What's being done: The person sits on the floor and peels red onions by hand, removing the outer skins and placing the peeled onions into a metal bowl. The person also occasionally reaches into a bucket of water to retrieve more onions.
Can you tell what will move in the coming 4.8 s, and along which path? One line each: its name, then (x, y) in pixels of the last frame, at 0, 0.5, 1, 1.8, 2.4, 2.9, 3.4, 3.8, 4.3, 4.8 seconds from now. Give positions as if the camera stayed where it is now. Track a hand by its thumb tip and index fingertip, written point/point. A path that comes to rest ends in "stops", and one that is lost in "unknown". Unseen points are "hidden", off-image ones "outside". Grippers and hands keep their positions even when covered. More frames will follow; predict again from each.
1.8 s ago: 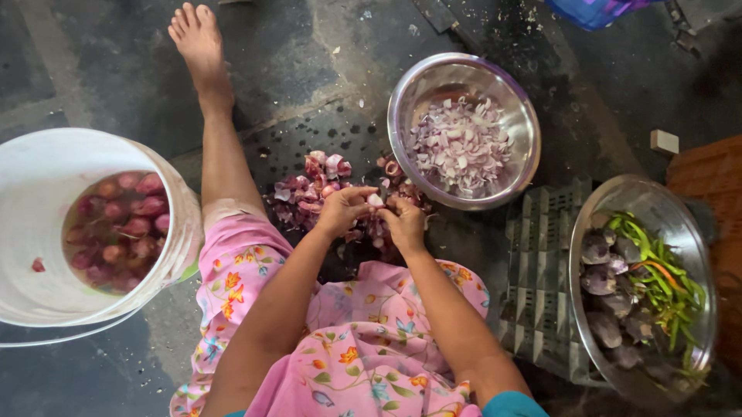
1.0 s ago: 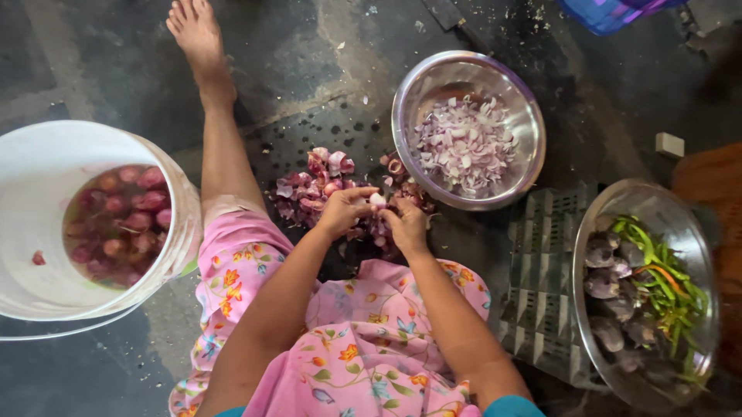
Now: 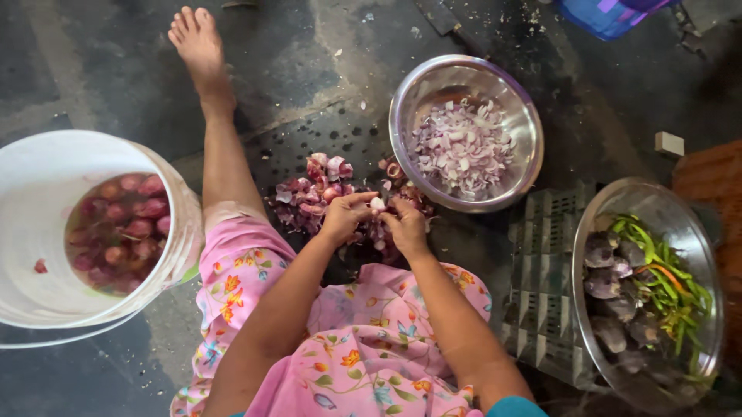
left hand: (376, 212)/(376, 195) (372, 195)/(374, 188) (374, 207)/(375, 195) (372, 205)/(374, 197) (371, 195)/(374, 195) (374, 206)/(375, 198) (371, 194)/(374, 195) (372, 208)/(374, 202) (371, 198)/(373, 197) (372, 233)/(376, 222)
right hand: (380, 214)/(382, 202) (374, 203)/(381, 190) (380, 210)/(384, 197) (376, 210)/(383, 199) (377, 202)/(380, 192) (380, 208)/(380, 198) (380, 197)/(380, 191) (378, 211)/(379, 202) (379, 198)/(379, 194) (380, 218)/(383, 212)

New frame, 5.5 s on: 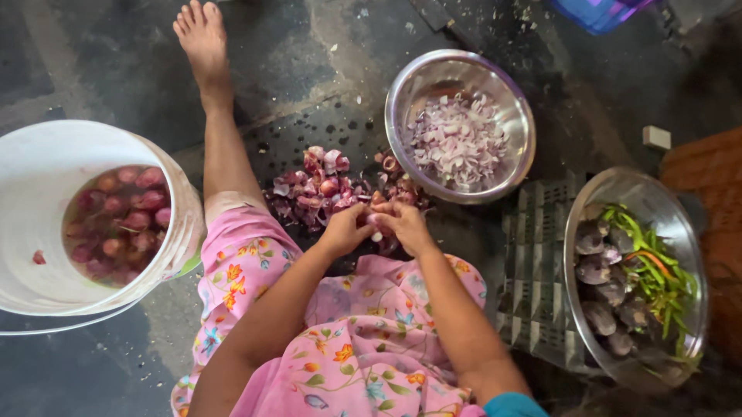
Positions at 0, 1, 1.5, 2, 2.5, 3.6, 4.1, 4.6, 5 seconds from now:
small peeled pale onion: (373, 218) (372, 193) (373, 193) (370, 188) (373, 196) stops
left hand: (373, 226)/(369, 215) (368, 200)/(371, 182) (370, 198)/(372, 185) (369, 194)/(370, 183) (370, 201)/(371, 190) stops
right hand: (382, 212)/(379, 209) (377, 202)/(381, 193) (375, 202)/(377, 195) (374, 197)/(379, 188) (376, 203)/(377, 196) (373, 203)/(378, 196) (375, 200)/(378, 190) (375, 204)/(377, 194) (378, 198)/(379, 189)

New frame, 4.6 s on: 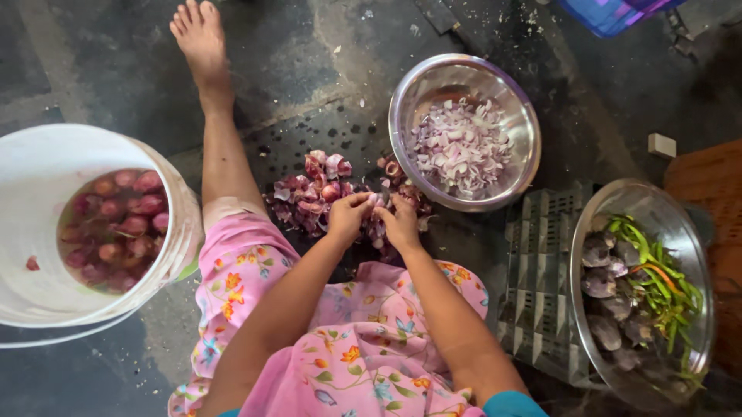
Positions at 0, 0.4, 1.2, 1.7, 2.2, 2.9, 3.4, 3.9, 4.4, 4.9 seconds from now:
small peeled pale onion: (374, 200) (377, 201) (381, 213) (504, 143) hidden hidden hidden hidden hidden hidden
small unpeeled red onion: hidden hidden hidden hidden hidden outside (346, 192) (373, 201) (372, 199) (364, 195)
small knife blade: hidden hidden hidden hidden hidden hidden (373, 207) (386, 204) (386, 200) (381, 198)
left hand: (372, 201)/(374, 195) (373, 205)/(374, 196) (378, 217)/(377, 215) (206, 45)/(197, 27) (142, 167)/(143, 169) (55, 192)/(9, 163) (350, 207)/(354, 187) (371, 215)/(376, 190) (370, 210)/(369, 187) (369, 203)/(368, 188)
right hand: (377, 210)/(380, 200) (380, 204)/(381, 194) (385, 213)/(382, 211) (442, 171)/(440, 162) (462, 169)/(473, 155) (441, 189)/(455, 166) (385, 217)/(383, 205) (380, 211)/(381, 198) (380, 206)/(379, 195) (375, 204)/(380, 195)

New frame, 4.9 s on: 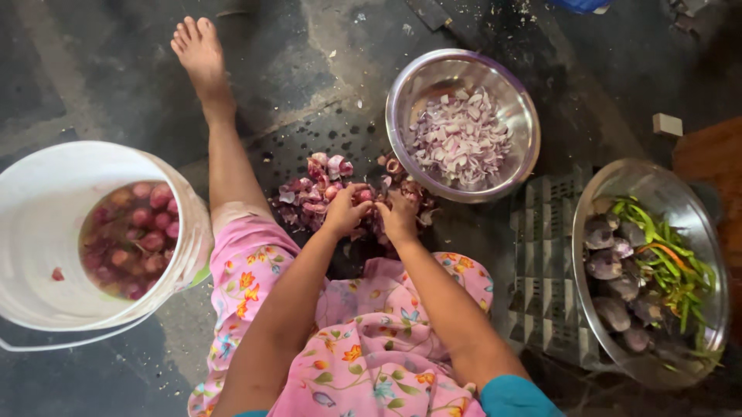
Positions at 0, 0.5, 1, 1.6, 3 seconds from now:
small unpeeled red onion: (364, 197) (348, 200) (370, 206) (374, 203) (365, 205)
left hand: (369, 204)/(367, 189) (348, 200)/(351, 191) (366, 214)/(369, 195) (372, 214)/(374, 188) (363, 207)/(363, 202)
right hand: (375, 204)/(380, 196) (366, 250)/(367, 243) (381, 213)/(381, 202) (388, 207)/(387, 196) (383, 216)/(381, 207)

